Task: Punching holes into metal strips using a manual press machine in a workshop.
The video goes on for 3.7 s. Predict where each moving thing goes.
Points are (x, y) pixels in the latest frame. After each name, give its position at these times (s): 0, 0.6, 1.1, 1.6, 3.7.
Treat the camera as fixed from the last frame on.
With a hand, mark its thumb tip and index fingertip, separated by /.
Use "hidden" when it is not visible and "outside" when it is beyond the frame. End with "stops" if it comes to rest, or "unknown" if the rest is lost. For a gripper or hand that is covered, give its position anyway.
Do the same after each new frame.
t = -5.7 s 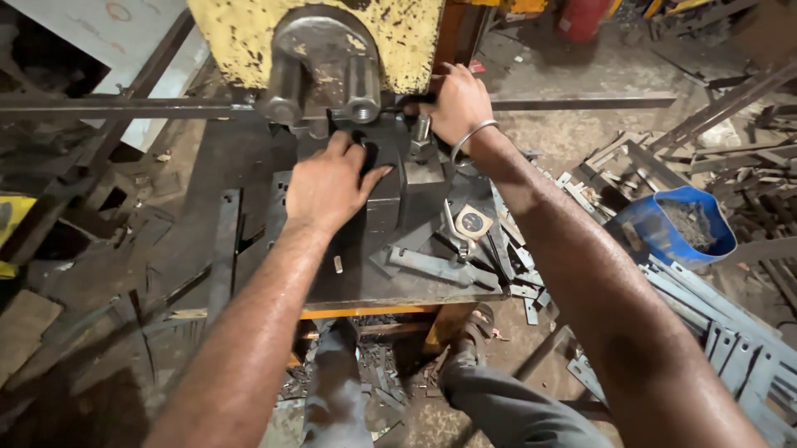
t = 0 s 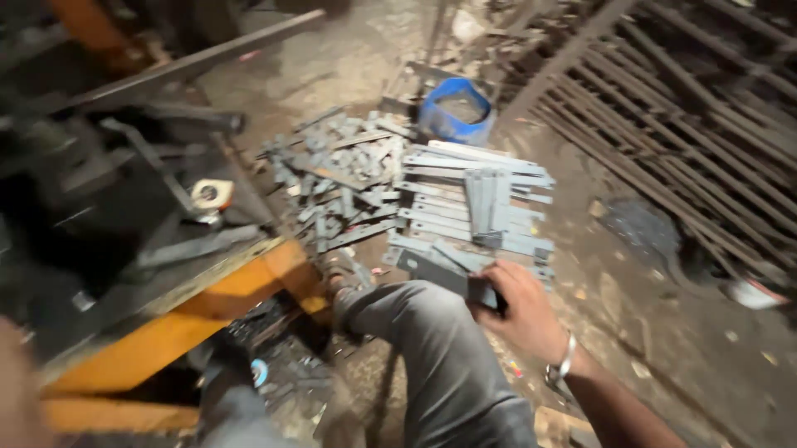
short grey metal strip with punched slot: (442, 275) (309, 444) (309, 446) (315, 439) (505, 192)
right hand: (472, 302)/(476, 274) (370, 421)/(358, 396) (369, 423)/(355, 399) (375, 419)/(360, 391) (486, 236)/(496, 219)

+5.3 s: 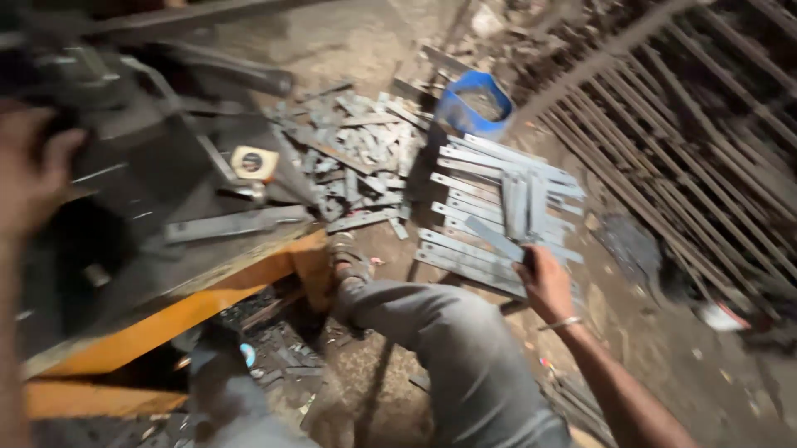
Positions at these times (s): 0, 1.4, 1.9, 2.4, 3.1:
plain grey metal strip: (498, 240) (248, 159) (252, 183) (215, 197) (307, 272)
left hand: (71, 146)/(46, 128) (91, 126)/(67, 119) (88, 124)/(59, 125) (92, 122)/(61, 125) (98, 119)/(66, 121)
right hand: (515, 266)/(524, 251) (225, 174)/(215, 168) (215, 206)/(212, 206) (218, 231)/(227, 225) (293, 273)/(267, 243)

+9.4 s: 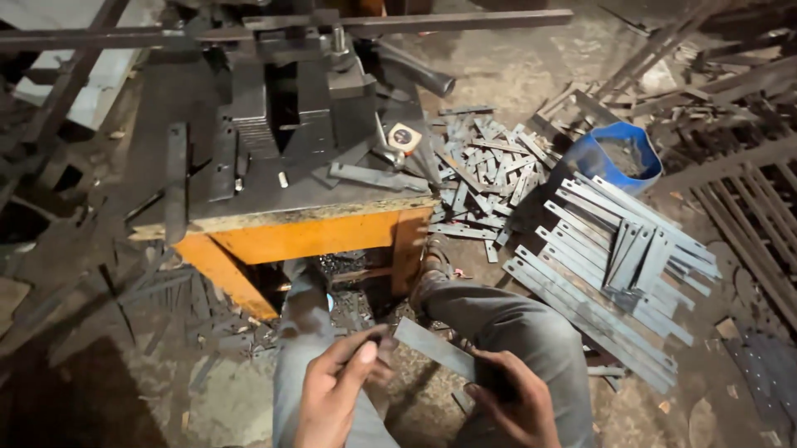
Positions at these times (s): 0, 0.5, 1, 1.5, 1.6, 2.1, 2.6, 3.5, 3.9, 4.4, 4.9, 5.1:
plain grey metal strip: (446, 353) (441, 360) (428, 375) (436, 375) (438, 374) (434, 360) (446, 306) (447, 322) (447, 330) (443, 316) (441, 303) (443, 299)
left hand: (369, 352)/(381, 334) (382, 354)/(387, 330) (389, 362)/(378, 344) (375, 345)/(400, 328) (381, 341)/(405, 331) (392, 339)/(387, 312) (387, 290)/(384, 268) (400, 320)/(400, 292) (396, 328)/(399, 298) (395, 312)/(399, 290) (364, 294)/(386, 271) (369, 299)/(387, 278)
right hand: (470, 389)/(478, 355) (469, 397)/(475, 358) (467, 419)/(457, 388) (481, 395)/(457, 400) (481, 396)/(460, 396) (477, 384)/(466, 369) (487, 342)/(491, 303) (499, 355)/(498, 316) (502, 360)/(498, 321) (484, 348)/(490, 316) (481, 341)/(478, 301) (499, 325)/(501, 288)

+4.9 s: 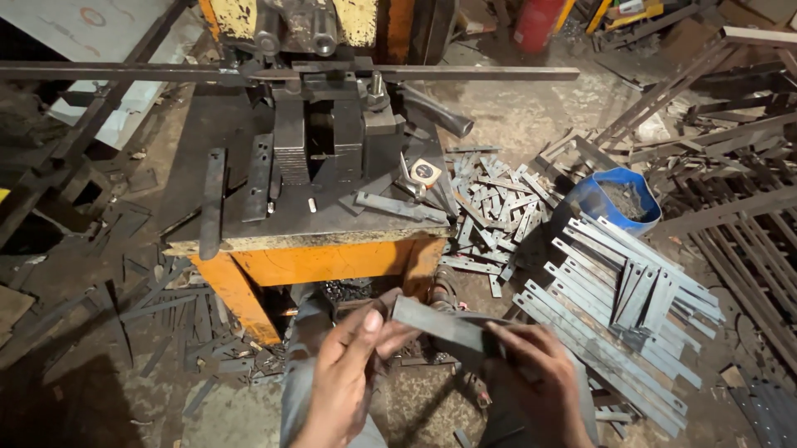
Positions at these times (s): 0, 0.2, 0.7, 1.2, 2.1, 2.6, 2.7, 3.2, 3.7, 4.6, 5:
plain grey metal strip: (448, 327) (451, 324) (497, 182) (425, 77) (378, 74) stops
left hand: (376, 314)/(397, 294) (381, 319)/(397, 300) (353, 171)/(349, 162) (357, 113)/(348, 104) (348, 117)/(337, 109) (348, 114)/(332, 117) (348, 113)/(332, 118) (346, 112)/(331, 119) (348, 113)/(332, 120) (349, 110)/(335, 113) (350, 111)/(332, 122)
right hand: (486, 368)/(484, 328) (503, 353)/(507, 316) (540, 197)/(539, 187) (448, 87)/(450, 71) (396, 82)/(419, 73) (387, 77)/(414, 61) (387, 79)/(413, 66) (385, 81)/(411, 61) (383, 79)/(404, 64) (386, 74)/(395, 52) (376, 78)/(397, 50)

